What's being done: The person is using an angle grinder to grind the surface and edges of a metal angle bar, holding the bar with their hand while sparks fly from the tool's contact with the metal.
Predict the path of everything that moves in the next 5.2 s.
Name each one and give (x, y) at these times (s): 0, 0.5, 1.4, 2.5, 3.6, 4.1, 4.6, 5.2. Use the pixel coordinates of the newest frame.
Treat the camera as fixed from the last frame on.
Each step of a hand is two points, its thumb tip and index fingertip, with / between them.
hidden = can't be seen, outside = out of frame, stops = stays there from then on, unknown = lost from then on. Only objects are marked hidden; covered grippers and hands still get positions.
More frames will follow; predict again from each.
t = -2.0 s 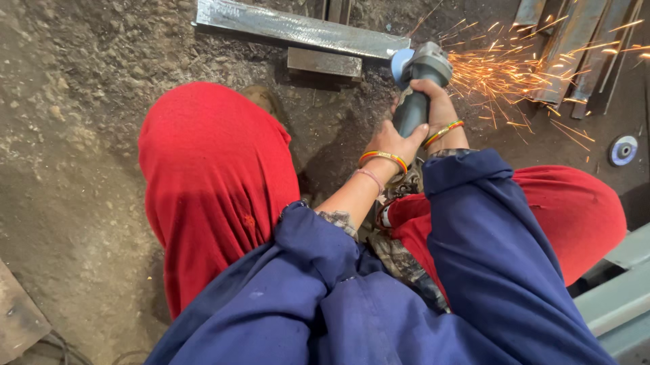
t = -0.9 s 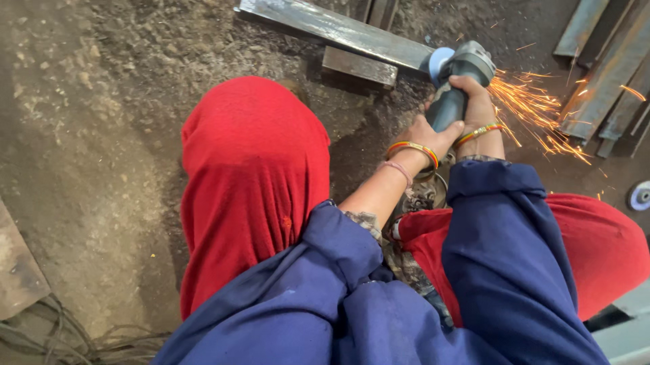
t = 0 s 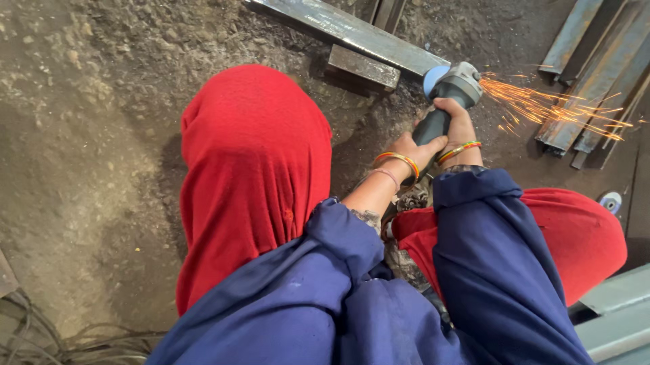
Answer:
angle grinder: (447, 103) (430, 99) (438, 105) (420, 88) (438, 96) (437, 98) (416, 92) (404, 88)
left hand: (446, 141)/(416, 143) (434, 133)/(401, 143) (434, 139)/(396, 144) (420, 119)/(387, 125) (431, 128)/(399, 130) (431, 129)/(399, 131) (413, 128)/(388, 135) (399, 124)/(385, 131)
right hand: (438, 101)/(437, 103) (419, 104)/(416, 107) (427, 108)/(425, 112) (418, 91)/(414, 101) (430, 100)/(422, 108) (428, 100)/(421, 106) (403, 103)/(407, 109) (387, 101)/(398, 106)

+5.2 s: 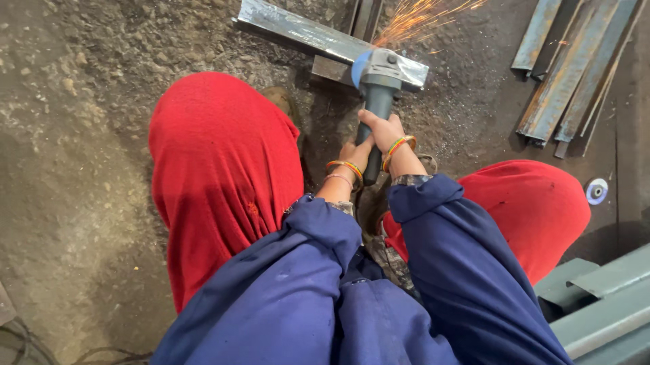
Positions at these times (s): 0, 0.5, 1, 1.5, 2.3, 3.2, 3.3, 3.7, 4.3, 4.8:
angle grinder: (378, 99) (360, 90) (300, 69) (302, 69) (322, 68) (315, 70) (313, 67) (298, 60) (299, 57) (307, 64)
left hand: (376, 133)/(364, 141) (361, 126)/(356, 130) (312, 109)/(312, 108) (313, 109)/(311, 109) (325, 106)/(325, 115) (324, 107)/(326, 112) (323, 106)/(323, 111) (309, 97)/(313, 103) (308, 96)/(311, 99) (316, 102)/(317, 110)
right hand: (362, 112)/(375, 117) (346, 104)/(355, 107) (288, 90)/(315, 87) (289, 88)/(314, 89) (305, 81)/(326, 88) (302, 86)/(327, 89) (300, 84)/(323, 88) (284, 79)/(314, 75) (285, 74)/(313, 75) (293, 81)/(322, 82)

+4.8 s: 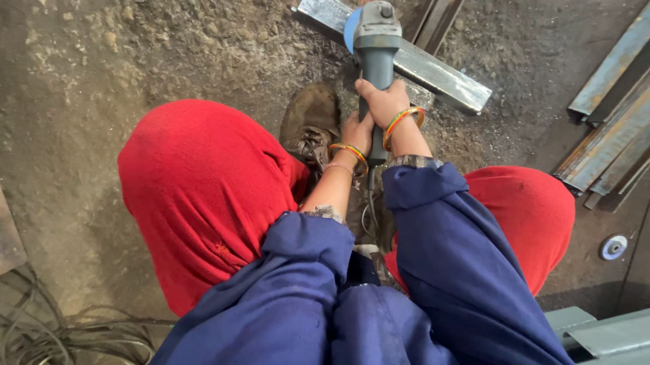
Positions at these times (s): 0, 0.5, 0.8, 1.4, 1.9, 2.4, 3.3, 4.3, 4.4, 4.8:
angle grinder: (376, 65) (374, 73) (422, 94) (424, 80) (426, 85) (400, 47) (434, 125) (418, 124) (431, 133) (557, 156)
left hand: (374, 108)/(371, 114) (374, 114)/(370, 122) (412, 133)/(404, 143) (416, 118)/(405, 127) (413, 118)/(400, 132) (391, 93)/(383, 95) (427, 156)/(403, 164) (418, 151)/(396, 156) (431, 162)/(396, 160) (554, 221)/(510, 168)
right hand: (360, 82)/(387, 88) (358, 91)/(383, 98) (403, 105)/(419, 117) (408, 91)/(419, 101) (408, 89)/(415, 104) (384, 60)/(412, 70) (416, 132)/(416, 142) (403, 124)/(404, 125) (413, 134)/(412, 134) (544, 150)/(531, 140)

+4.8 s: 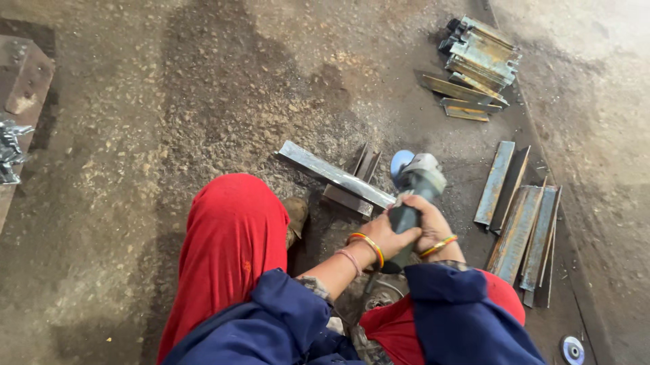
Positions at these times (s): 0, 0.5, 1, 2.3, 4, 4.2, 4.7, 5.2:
angle grinder: (412, 201) (473, 182) (471, 176) (471, 203) (474, 204) (475, 205) (458, 206) (428, 202)
shiny ground steel angle bar: (340, 176) (340, 176) (341, 168) (343, 169) (354, 188) (345, 187) (342, 199) (272, 100)
left hand: (418, 232)/(398, 216) (376, 186)/(367, 176) (319, 155)/(321, 142) (335, 151)/(334, 146) (377, 193)/(375, 189) (364, 193)/(363, 187) (325, 188)/(324, 190) (254, 127)/(243, 112)
right hand: (404, 197)/(401, 197) (477, 167)/(462, 168) (477, 163)/(462, 167) (470, 194)/(456, 191) (484, 188)/(470, 184) (484, 194)/(471, 190) (475, 205)/(462, 201) (416, 168)/(407, 166)

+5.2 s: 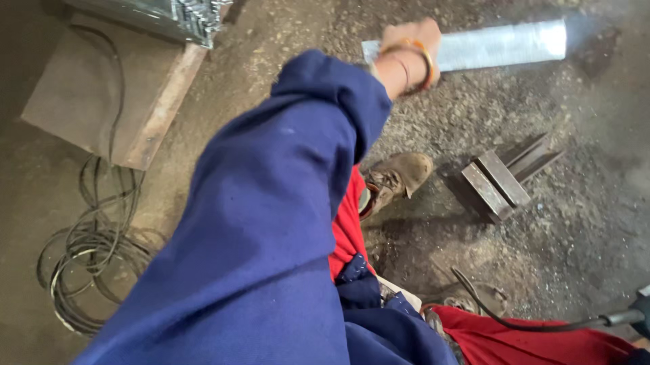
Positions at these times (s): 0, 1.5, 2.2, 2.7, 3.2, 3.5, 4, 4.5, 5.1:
angle grinder: (640, 314) (622, 322) outside outside outside outside outside outside outside
shiny ground steel angle bar: (467, 49) (312, 61) (378, 85) hidden hidden hidden hidden hidden hidden
rusty steel angle bar: hidden hidden outside outside outside outside outside outside (635, 308)
left hand: (424, 80)/(421, 54) (288, 131)/(270, 116) (328, 117)/(321, 97) (591, 192)/(591, 178) outside/(637, 300) outside outside outside (609, 298)/(588, 275)
right hand: outside/(631, 239) (645, 210)/(623, 201) outside outside outside outside outside outside outside

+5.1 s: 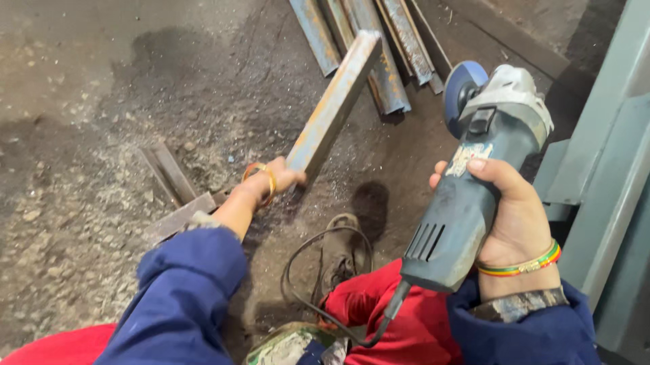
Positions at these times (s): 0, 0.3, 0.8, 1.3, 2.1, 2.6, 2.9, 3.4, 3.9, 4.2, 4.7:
angle grinder: (475, 172) (485, 187) (494, 187) (486, 221) (387, 283) (306, 282) (292, 272) (290, 269) (294, 268) (291, 262) (292, 259)
rusty steel angle bar: (331, 109) (318, 176) (326, 175) (288, 208) (187, 254) (193, 253) stops
left hand: (307, 178)/(289, 166) (267, 220)/(245, 186) (292, 199)/(289, 199) (262, 230)/(262, 224) (161, 317)/(125, 292) (156, 294)/(146, 291) stops
right hand: (477, 166)/(456, 157) (484, 178)/(462, 167) (505, 182)/(483, 170) (505, 188)/(476, 186) (381, 283)/(371, 260) (293, 288)/(295, 283) (279, 277)/(284, 271) (277, 278)/(282, 273) (278, 269)/(285, 262) (275, 265)/(283, 257) (278, 260)/(284, 254)

